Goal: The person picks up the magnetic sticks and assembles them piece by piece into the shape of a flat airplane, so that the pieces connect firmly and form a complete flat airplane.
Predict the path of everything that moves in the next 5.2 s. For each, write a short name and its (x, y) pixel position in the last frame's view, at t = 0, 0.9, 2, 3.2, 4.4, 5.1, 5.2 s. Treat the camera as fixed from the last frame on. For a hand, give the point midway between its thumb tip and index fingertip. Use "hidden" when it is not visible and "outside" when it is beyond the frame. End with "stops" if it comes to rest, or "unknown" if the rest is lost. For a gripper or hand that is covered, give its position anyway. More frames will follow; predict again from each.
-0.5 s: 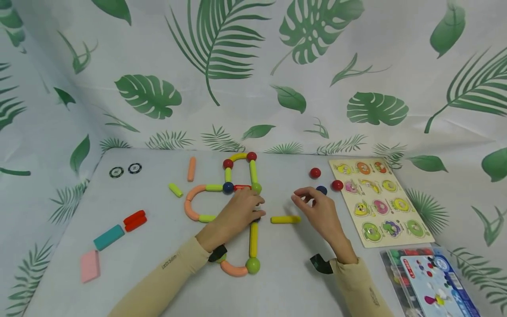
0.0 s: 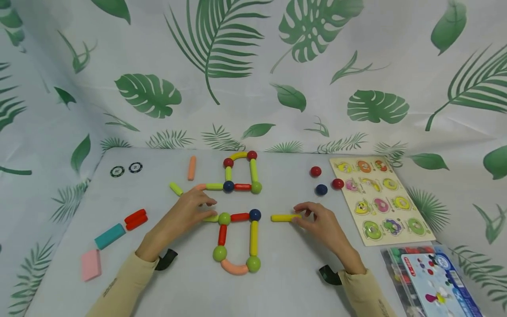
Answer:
long yellow magnetic stick: (286, 217) (276, 197) stops
long peach magnetic stick: (192, 168) (192, 168) (193, 167) (276, 198) (286, 228) (282, 223) (281, 219)
left hand: (226, 210) (222, 219) (203, 171) (279, 200) (236, 208) (217, 218) (217, 218)
right hand: (302, 215) (289, 200) (293, 195) (321, 192) (312, 209) (294, 223) (294, 220)

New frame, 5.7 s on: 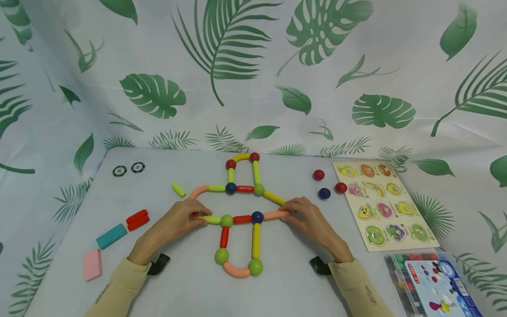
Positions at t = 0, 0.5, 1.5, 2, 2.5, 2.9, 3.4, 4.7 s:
dark blue magnetic ball: (324, 194) (324, 194) (322, 200) (307, 206) (299, 209) stops
left hand: (218, 219) (218, 220) (220, 216) (276, 208) (286, 217) (286, 215) (287, 197) (272, 191)
right hand: (289, 215) (296, 209) (329, 197) (313, 204) (305, 209) stops

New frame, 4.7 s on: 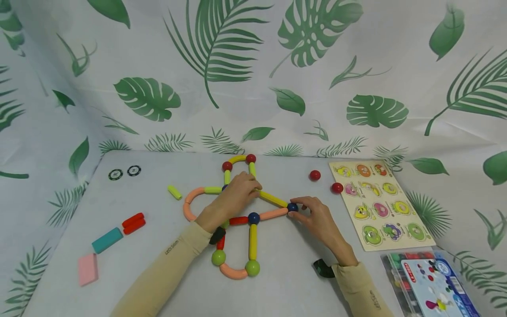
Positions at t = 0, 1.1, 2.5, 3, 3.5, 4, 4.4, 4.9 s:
dark blue magnetic ball: (292, 208) (282, 207) stops
short lime green magnetic stick: (174, 192) (166, 187) (272, 231) (268, 233) (268, 233) (294, 218) stops
left hand: (268, 192) (177, 186) (280, 232) (254, 213) (178, 198) (156, 204) (154, 204) (146, 215)
right hand: (298, 208) (287, 208) (300, 202) (293, 214) (276, 235) (301, 220) (303, 218) (303, 215)

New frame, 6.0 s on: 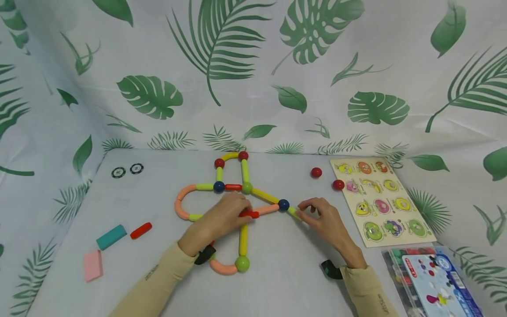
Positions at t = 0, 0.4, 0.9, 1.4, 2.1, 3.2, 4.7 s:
short red magnetic stick: (250, 214) (269, 230) (268, 232) (278, 222) (298, 202) stops
red magnetic ball: (337, 185) (337, 185) (337, 185) (337, 185) (337, 185) hidden (307, 194)
left hand: (258, 217) (278, 233) (275, 205) (283, 207) (279, 211) (278, 211) (295, 204)
right hand: (306, 210) (306, 210) (283, 227) (287, 224) (306, 204) (326, 186) (314, 195)

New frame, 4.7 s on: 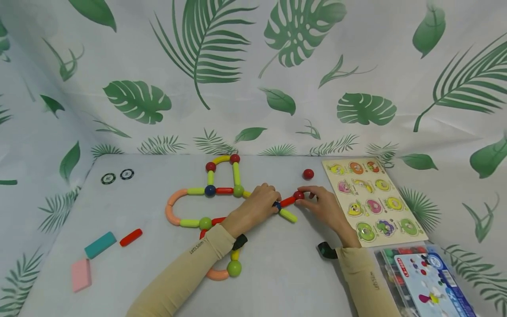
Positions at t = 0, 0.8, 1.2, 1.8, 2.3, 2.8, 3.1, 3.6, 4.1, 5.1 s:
short red magnetic stick: (131, 237) (131, 237) (131, 237) (131, 237) (131, 237) (131, 237) (131, 237) (131, 237) (130, 237) (270, 223)
red magnetic ball: (308, 174) (308, 174) (308, 174) (315, 184) (310, 215) (302, 223) stops
left hand: (287, 206) (287, 207) (287, 207) (286, 207) (286, 207) (286, 207) (286, 206) (224, 198) (147, 236) (279, 225)
right hand: (306, 196) (321, 176) (318, 172) (324, 183) (319, 215) (311, 223) (311, 223) (309, 217) stops

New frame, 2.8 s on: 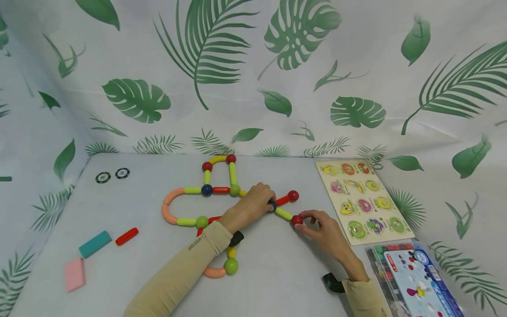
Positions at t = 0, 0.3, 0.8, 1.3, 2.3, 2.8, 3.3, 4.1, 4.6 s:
short red magnetic stick: (127, 236) (127, 236) (127, 236) (127, 235) (267, 221) (272, 228) (269, 229) (280, 218) (300, 206)
left hand: (282, 206) (282, 205) (222, 196) (144, 235) (276, 223) (280, 231) (272, 212) (266, 212) (266, 212)
right hand: (306, 222) (306, 221) (304, 216) (302, 215) (304, 216) (303, 216) (291, 222) (287, 219) (308, 206)

